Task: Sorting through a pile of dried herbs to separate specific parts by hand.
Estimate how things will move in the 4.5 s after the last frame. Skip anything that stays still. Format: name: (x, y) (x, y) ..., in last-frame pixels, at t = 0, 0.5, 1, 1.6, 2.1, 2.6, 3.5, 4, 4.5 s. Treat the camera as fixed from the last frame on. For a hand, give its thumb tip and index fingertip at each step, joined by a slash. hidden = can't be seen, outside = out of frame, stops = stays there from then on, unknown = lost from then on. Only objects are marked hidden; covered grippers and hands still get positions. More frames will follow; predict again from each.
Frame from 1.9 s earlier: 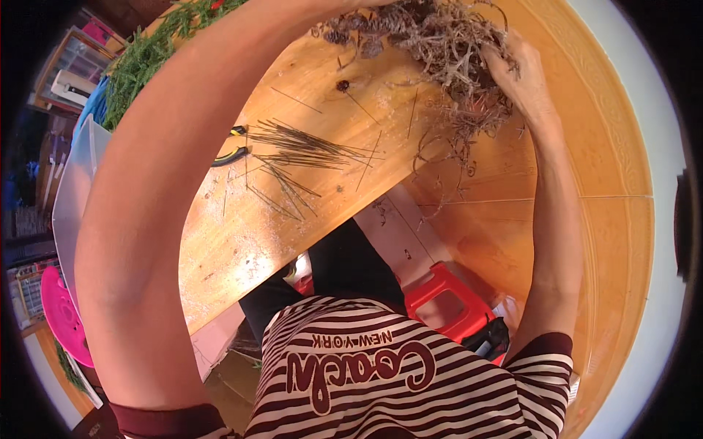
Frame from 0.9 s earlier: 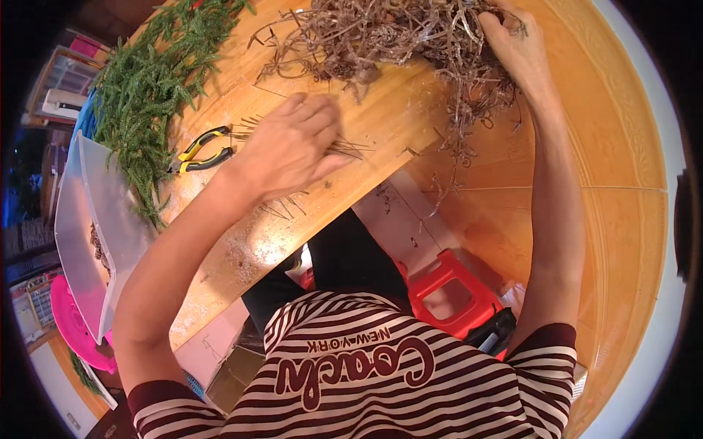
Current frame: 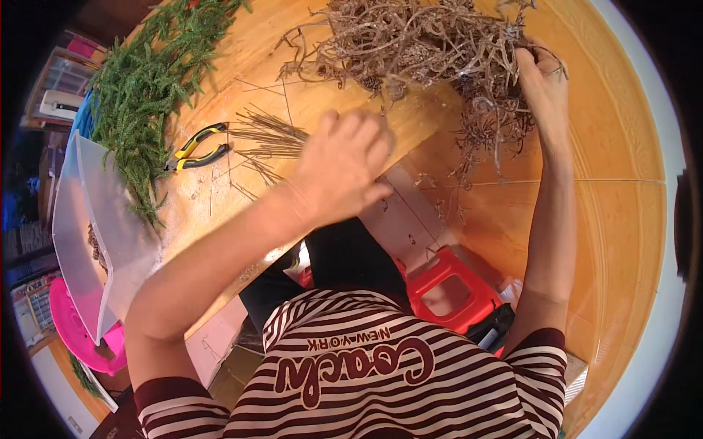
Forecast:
tangled bundle of dried stems with cones: (428, 53) (459, 81) (509, 120) (525, 40) outside outside (331, 13) (327, 18) (343, 24)
left hand: (375, 177)/(385, 136) (366, 187)/(391, 146) (342, 132)/(314, 81) (300, 146)/(287, 115) (273, 25)/outside outside (231, 37)/(210, 48) (232, 19)/(222, 9) outside
right hand: (520, 50)/(519, 38) (545, 108)/(539, 99) (607, 138)/(599, 144) unknown

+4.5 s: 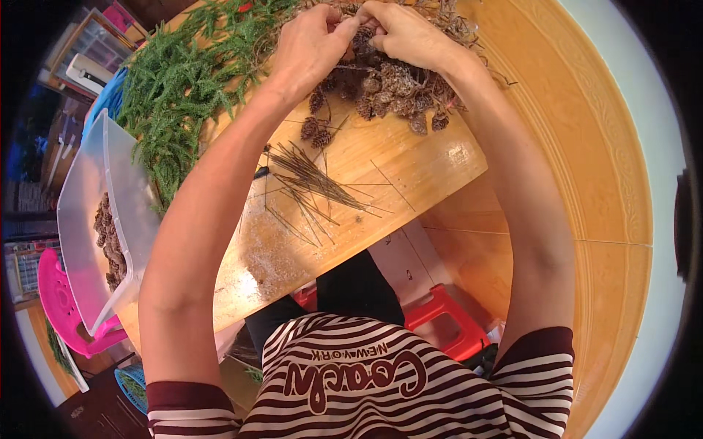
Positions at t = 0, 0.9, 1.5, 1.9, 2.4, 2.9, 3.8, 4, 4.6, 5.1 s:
tangled bundle of dried stems with cones: (390, 66) (389, 70) (393, 74) (397, 77) (396, 78) (394, 76) (399, 76) (400, 77) (393, 72) (397, 72)
small brown dried cone: hidden hidden hidden hidden hidden hidden (365, 62) (356, 68) (334, 84) hidden
left hand: (349, 23)/(334, 13) (368, 47)/(364, 57) (383, 57)/(381, 65) (380, 57)/(383, 63) (366, 64)/(369, 69) (382, 53)/(381, 58) (374, 49)/(377, 56) (385, 49)/(375, 52) (349, 51)/(350, 57) (404, 67)/(386, 72)
right hand: (383, 37)/(370, 22) (383, 46)/(371, 34) (361, 29)/(375, 36) (356, 30)/(372, 34) (343, 31)/(354, 34) (333, 21)/(356, 34) (353, 17)/(372, 30) (363, 7)/(371, 14) outside/(391, 24) outside/(395, 30)

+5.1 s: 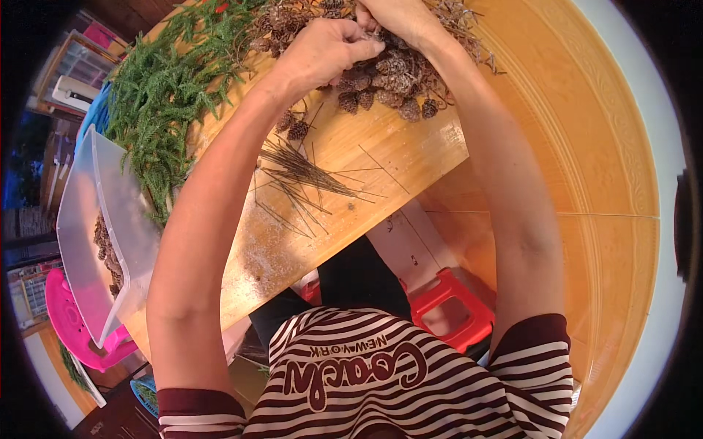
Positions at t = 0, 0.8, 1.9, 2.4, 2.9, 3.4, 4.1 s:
tangled bundle of dried stems with cones: (379, 55) (367, 49) (366, 42) (371, 44) (359, 34) (359, 44) (360, 43)
left hand: (383, 47)/(366, 55) (392, 94)/(382, 112) (391, 90)/(363, 53) (397, 73)/(376, 70) (415, 86)/(405, 88) (425, 91)/(420, 116) (413, 105)/(397, 111)
right hand: outside/(371, 12) outside (411, 46)/(413, 46) (412, 33)/(422, 30) (408, 38)/(404, 31) (408, 36)/(393, 31) (407, 32)/(394, 17)

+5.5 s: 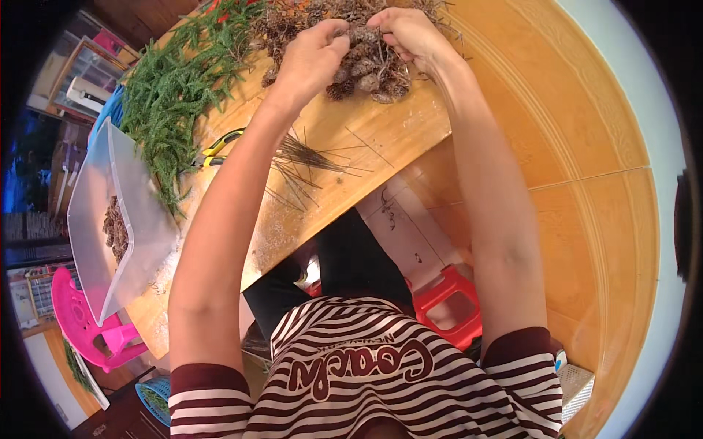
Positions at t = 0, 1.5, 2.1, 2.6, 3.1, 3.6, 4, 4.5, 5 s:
tangled bundle of dried stems with cones: (357, 44) (338, 57) stops
small brown dried cone: hidden hidden (291, 157) (288, 172) (278, 196) hidden hidden hidden hidden
small brown dried cone with stem: hidden (329, 101) (306, 113) (304, 137) (301, 168) hidden hidden hidden hidden
left hand: (347, 43)/(345, 38) (333, 68)/(348, 81) (291, 88)/(320, 108) (273, 101)/(322, 118) (280, 133)/(322, 153) (301, 182)/(314, 179) (299, 197)/(301, 180) (246, 189)/(249, 184) (268, 158)/(286, 149)
right hand: (384, 22)/(372, 26) (342, 63)/(347, 79) (331, 94)/(340, 110) (326, 118)/(335, 130) (324, 148)/(327, 149) (319, 165)/(327, 156) (313, 184)/(326, 184) (360, 191)/(367, 199) (400, 109)/(410, 124)

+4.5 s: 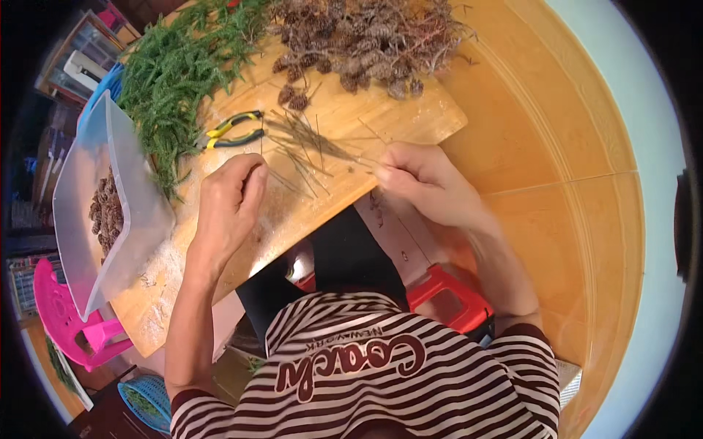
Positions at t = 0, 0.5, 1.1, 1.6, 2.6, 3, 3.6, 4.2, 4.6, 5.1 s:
tangled bundle of dried stems with cones: (368, 44) (368, 44) (380, 39) (381, 43) (385, 54) (396, 59) (395, 62) (391, 61) (385, 60) (381, 62)
left hand: (256, 172)/(259, 167) (281, 141)/(300, 133) (361, 56)/(365, 56) (403, 64)/(393, 75) (406, 88)/(391, 100) (411, 98)/(400, 110) (409, 99)/(393, 114) (400, 96)/(379, 107) (387, 118)/(373, 126) (383, 113)/(381, 128)
right hand: (381, 179)/(385, 188) (414, 105)/(421, 119) (382, 68)/(380, 73) (396, 80)/(393, 89) (407, 107)/(409, 125) (407, 120)/(414, 140) (397, 125)/(400, 144) (401, 115)/(384, 120) (399, 97)/(389, 108) (374, 88)/(382, 104)

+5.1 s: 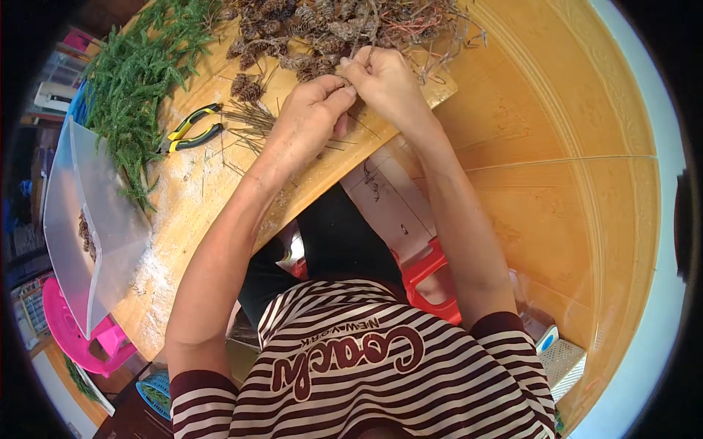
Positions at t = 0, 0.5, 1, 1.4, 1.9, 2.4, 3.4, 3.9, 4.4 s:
tangled bundle of dried stems with cones: (346, 31) (344, 32) (353, 29) (360, 28) (347, 32) (348, 26) (348, 16) (351, 22) (352, 24)
small brown dried cone: (355, 95) (358, 111) hidden hidden hidden hidden hidden hidden hidden
left hand: (352, 89)/(353, 105) (371, 78)/(372, 111) (394, 131)/(384, 148) (59, 168)/(78, 162) (151, 128)/(148, 105) (381, 69)/(364, 93) (369, 42)/(358, 35) (385, 69)/(368, 75) (384, 77)/(361, 73)
right hand: (344, 61)/(356, 78) (357, 56)/(358, 83) (374, 43)/(374, 70) (373, 40)/(376, 62) (379, 49)/(387, 66) (368, 53)/(368, 71) (386, 52)/(388, 73) (381, 53)/(378, 79) (381, 45)/(392, 71)

